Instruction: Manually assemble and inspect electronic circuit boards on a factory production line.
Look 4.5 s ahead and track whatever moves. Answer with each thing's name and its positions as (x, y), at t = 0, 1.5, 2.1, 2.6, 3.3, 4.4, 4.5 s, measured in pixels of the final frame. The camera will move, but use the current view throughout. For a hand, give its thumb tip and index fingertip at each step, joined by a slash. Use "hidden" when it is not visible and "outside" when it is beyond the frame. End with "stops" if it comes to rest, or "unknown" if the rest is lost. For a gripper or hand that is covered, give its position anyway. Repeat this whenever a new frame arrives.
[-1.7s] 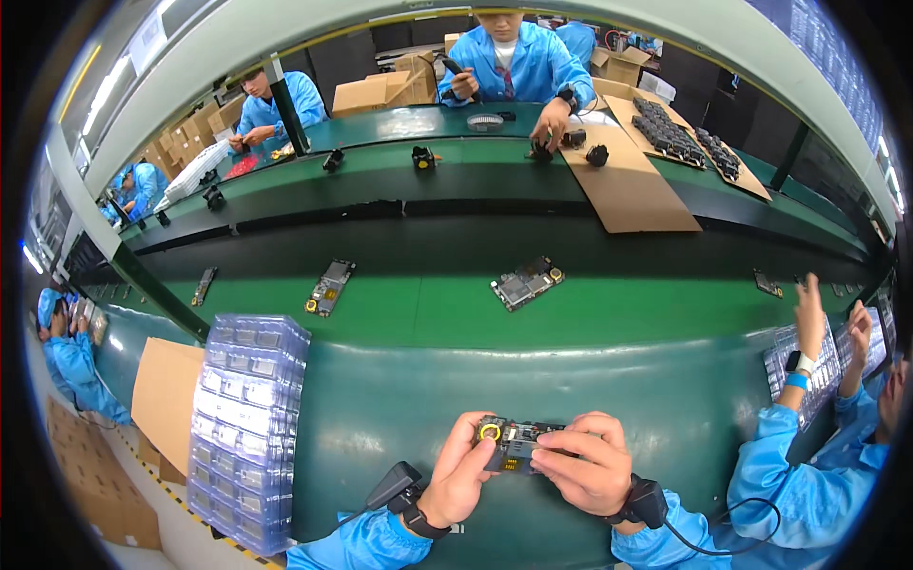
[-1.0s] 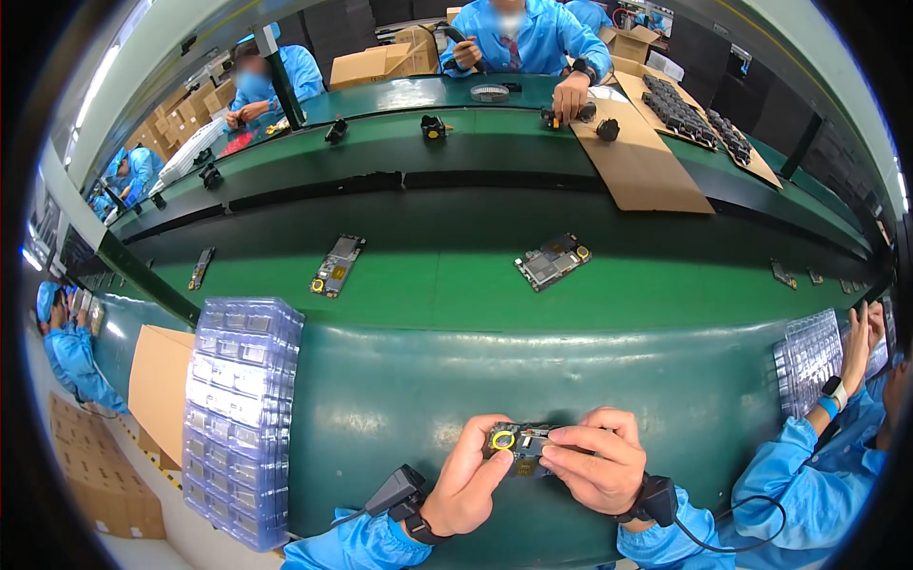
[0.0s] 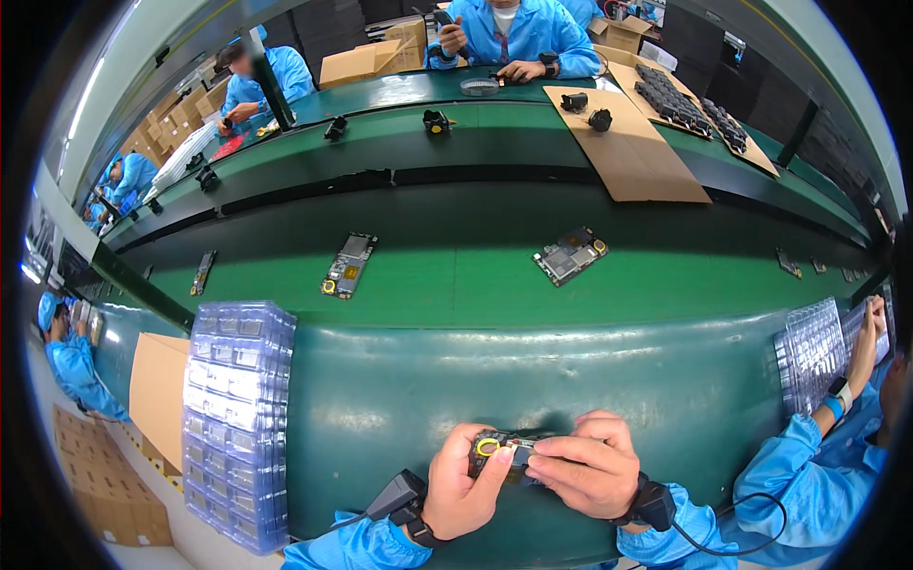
circuit board with yellow ring: (515, 453) (529, 437) (547, 441) (562, 446) (553, 460) (529, 479) (530, 479)
left hand: (505, 452)/(496, 439) (507, 457)/(492, 439) (512, 451)/(502, 438) (505, 444)/(497, 427) (509, 454)/(500, 429) (499, 425)/(502, 418) (501, 426)/(503, 417)
right hand: (538, 471)/(535, 460) (540, 453)/(550, 434) (539, 454)/(554, 435) (534, 458)/(539, 408) (534, 460)/(535, 410) (534, 437)/(527, 435) (534, 437)/(527, 436)

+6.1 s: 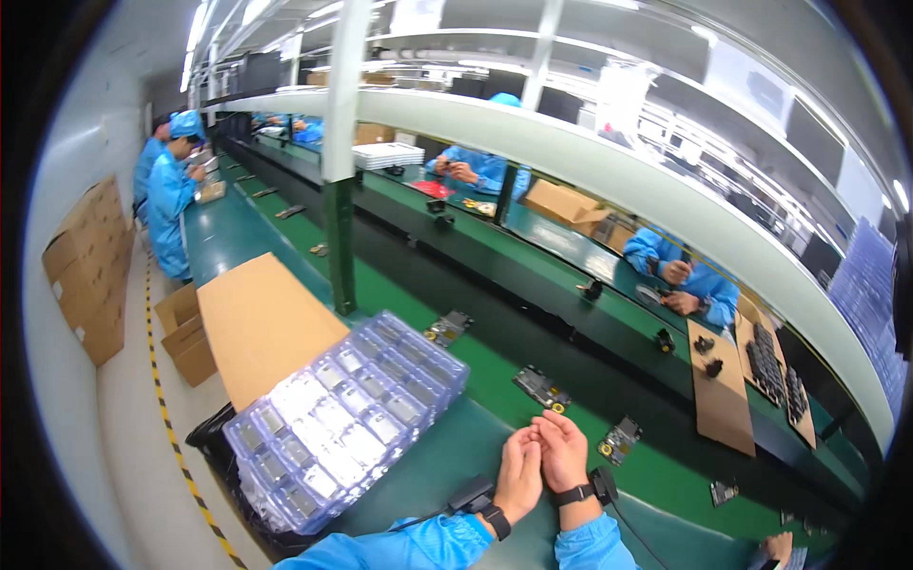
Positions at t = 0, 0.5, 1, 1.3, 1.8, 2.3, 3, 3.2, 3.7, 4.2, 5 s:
small metal shield cover: hidden (308, 390) (308, 390) (308, 390) (308, 390) (308, 390) (326, 373) (336, 362) (607, 465) (605, 539) (587, 539)
left hand: (532, 443)/(530, 429) (561, 461)/(580, 461) (524, 438)/(566, 431) (516, 437)/(557, 427) (512, 436)/(557, 430) (512, 439)/(556, 434) (516, 444)/(558, 440) (526, 449)/(566, 448) (578, 498)/(581, 477) (585, 547)/(593, 536) (579, 540)/(583, 530)
right hand: (546, 422)/(543, 410) (483, 356)/(482, 347) (333, 397)/(320, 363) (332, 407)/(319, 362) (343, 398)/(321, 358) (341, 405)/(324, 357) (334, 381)/(322, 355) (348, 369)/(337, 350) (613, 462)/(617, 451) (607, 541)/(615, 531) (583, 548)/(591, 531)

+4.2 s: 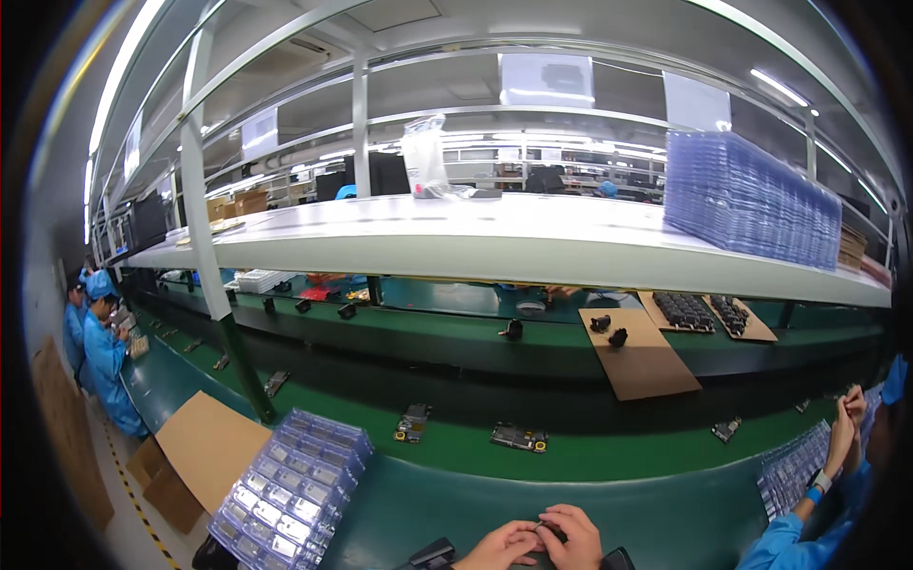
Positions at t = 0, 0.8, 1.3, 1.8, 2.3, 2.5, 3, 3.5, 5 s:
circuit board with yellow ring: (412, 423) (412, 423) (412, 423) (412, 423) (436, 434) (423, 435) (514, 530) (524, 568) outside
small metal shield cover: (542, 527) (525, 533) (524, 531) (523, 529) (522, 528) (526, 530) (543, 518) (529, 545) (526, 549)
left hand: (534, 541)/(541, 529) (521, 537)/(525, 527) (509, 538)/(504, 517) (454, 474)/(444, 459) (452, 454)/(423, 433) (443, 455)/(421, 426) (492, 538)/(500, 498) (503, 567)/(524, 529) (513, 552)/(519, 535)
right hand: (545, 528)/(547, 517) (527, 541)/(528, 526) (524, 548)/(526, 533) (527, 545)/(529, 535) (529, 538)/(532, 533) (532, 538)/(535, 531) (545, 542)/(549, 530) (535, 560)/(537, 548) (532, 563)/(536, 552)

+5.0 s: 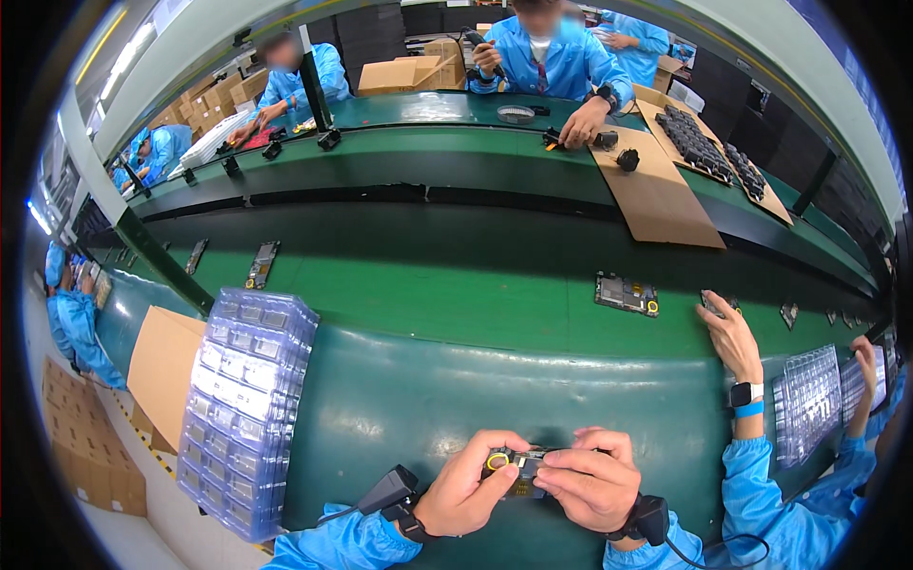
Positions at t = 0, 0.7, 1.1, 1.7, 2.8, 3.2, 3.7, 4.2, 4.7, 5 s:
circuit board with yellow ring: (522, 472) (521, 471) (518, 470) (528, 461) (532, 458) (537, 461) (536, 466) (531, 466) (518, 468) (585, 324)
small metal shield cover: (529, 466) (526, 469) (525, 468) (527, 469) (524, 452) (523, 455) (523, 461) (514, 450) (505, 453) (594, 318)
left hand: (512, 468)/(520, 442) (510, 466)/(514, 450) (511, 469)/(509, 449) (510, 476)/(505, 468) (510, 458)/(509, 425) (512, 458)/(509, 425) (512, 454)/(510, 441) (491, 440)/(508, 434) (455, 396)/(445, 364) (457, 396)/(444, 363)
right hand: (537, 482)/(543, 474) (536, 486)/(536, 473) (536, 485)/(538, 472) (546, 471)/(547, 451) (537, 461)/(535, 433) (537, 462)/(536, 438) (536, 460)/(537, 446) (560, 431)/(534, 430) (540, 455)/(534, 459) (575, 374)/(566, 353)

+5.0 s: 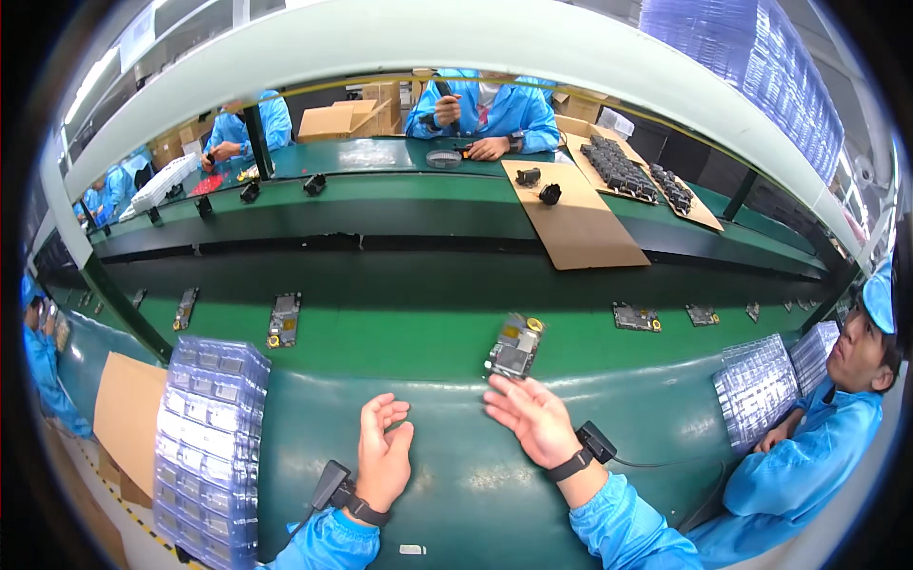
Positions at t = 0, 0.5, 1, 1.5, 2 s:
circuit board with yellow ring: (515, 346) (498, 373) (529, 311) (508, 311) hidden
small metal shield cover: (526, 342) (509, 374) hidden hidden hidden
left hand: (408, 426)/(393, 396) (414, 429)/(399, 399) (418, 428)/(404, 400) (418, 426)/(408, 400) (452, 415)/(449, 395)
right hand: (515, 394)/(505, 377) (494, 422)/(500, 384) (538, 310)/(540, 300) (504, 335)/(509, 318) (500, 327)/(496, 310)

